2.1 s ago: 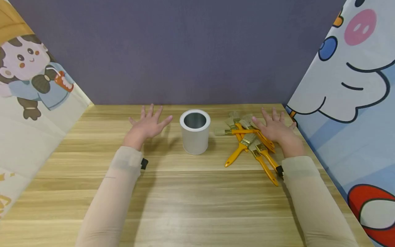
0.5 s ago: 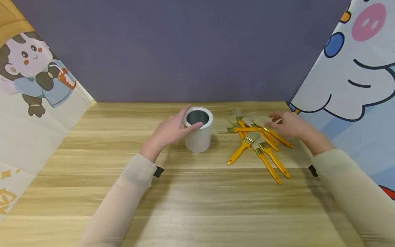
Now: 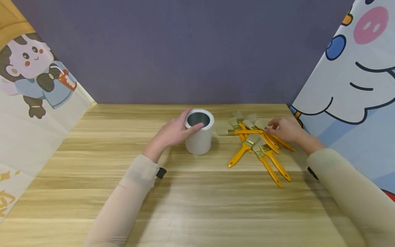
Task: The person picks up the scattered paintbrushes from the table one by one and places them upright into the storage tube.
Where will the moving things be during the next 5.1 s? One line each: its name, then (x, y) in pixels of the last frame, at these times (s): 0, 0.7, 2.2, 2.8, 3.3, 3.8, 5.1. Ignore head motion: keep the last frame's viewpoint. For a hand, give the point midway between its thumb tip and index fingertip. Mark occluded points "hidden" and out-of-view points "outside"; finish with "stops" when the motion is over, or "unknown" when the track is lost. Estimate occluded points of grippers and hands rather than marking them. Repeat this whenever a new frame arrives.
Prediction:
paintbrush with orange handle: (275, 137) (276, 136) (266, 114) (239, 95) (215, 92) (204, 109) (192, 120)
right hand: (270, 128) (269, 131) (267, 108) (242, 90) (219, 88) (206, 105) (197, 115)

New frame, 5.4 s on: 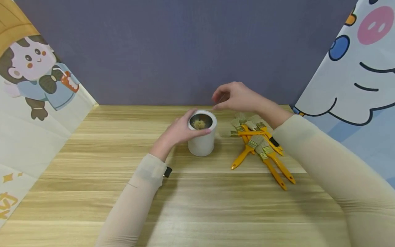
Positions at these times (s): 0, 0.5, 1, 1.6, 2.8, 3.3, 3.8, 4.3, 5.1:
paintbrush with orange handle: (265, 131) (265, 131) (265, 131) (270, 130) (279, 126) (271, 96) (239, 81) (202, 98) (193, 121)
right hand: (216, 105) (251, 100) (261, 114) (266, 124) (273, 119) (269, 90) (241, 75) (205, 92) (193, 118)

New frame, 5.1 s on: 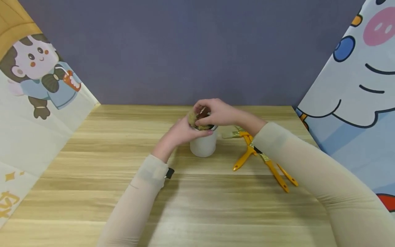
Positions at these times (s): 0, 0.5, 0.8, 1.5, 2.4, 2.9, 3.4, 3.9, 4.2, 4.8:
paintbrush with orange handle: (244, 134) (244, 134) (244, 134) (244, 134) (244, 134) (244, 133) (244, 134) (244, 133) (246, 130) (243, 114)
right hand: (196, 119) (201, 111) (221, 101) (246, 112) (238, 130) (237, 134) (237, 135) (236, 134) (238, 128) (239, 108)

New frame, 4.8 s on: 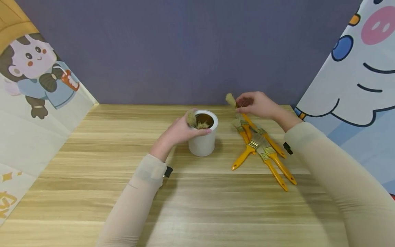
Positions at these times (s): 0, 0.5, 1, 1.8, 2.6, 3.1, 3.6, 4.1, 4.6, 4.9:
paintbrush with orange handle: (242, 113) (235, 90) (216, 80) (201, 111) (198, 118) stops
right hand: (238, 107) (235, 83) (217, 75) (200, 106) (200, 112) (205, 106) (229, 98) (256, 106) (262, 123) (261, 128)

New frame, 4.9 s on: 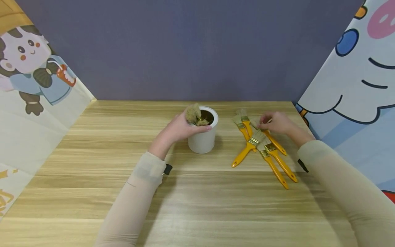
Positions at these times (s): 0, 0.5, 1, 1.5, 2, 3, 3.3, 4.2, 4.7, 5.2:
paintbrush with orange handle: (267, 133) (267, 134) (268, 134) (267, 134) (268, 132) (248, 94) (234, 74) (205, 106) (201, 113) (199, 113)
right hand: (262, 125) (261, 127) (261, 127) (260, 127) (261, 124) (248, 83) (240, 61) (205, 94) (200, 107) (200, 109)

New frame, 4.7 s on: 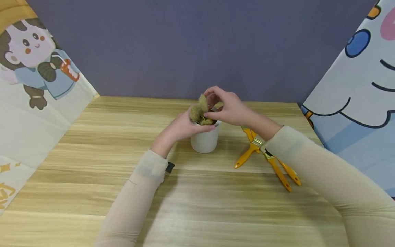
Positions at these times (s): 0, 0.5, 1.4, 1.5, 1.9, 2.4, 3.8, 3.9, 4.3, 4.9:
paintbrush with orange handle: (252, 148) (252, 148) (252, 148) (252, 148) (252, 148) (252, 148) (254, 142) (253, 142) (251, 135) (254, 114)
right hand: (205, 106) (205, 108) (215, 101) (219, 99) (239, 94) (256, 108) (260, 140) (260, 139) (260, 131) (260, 104)

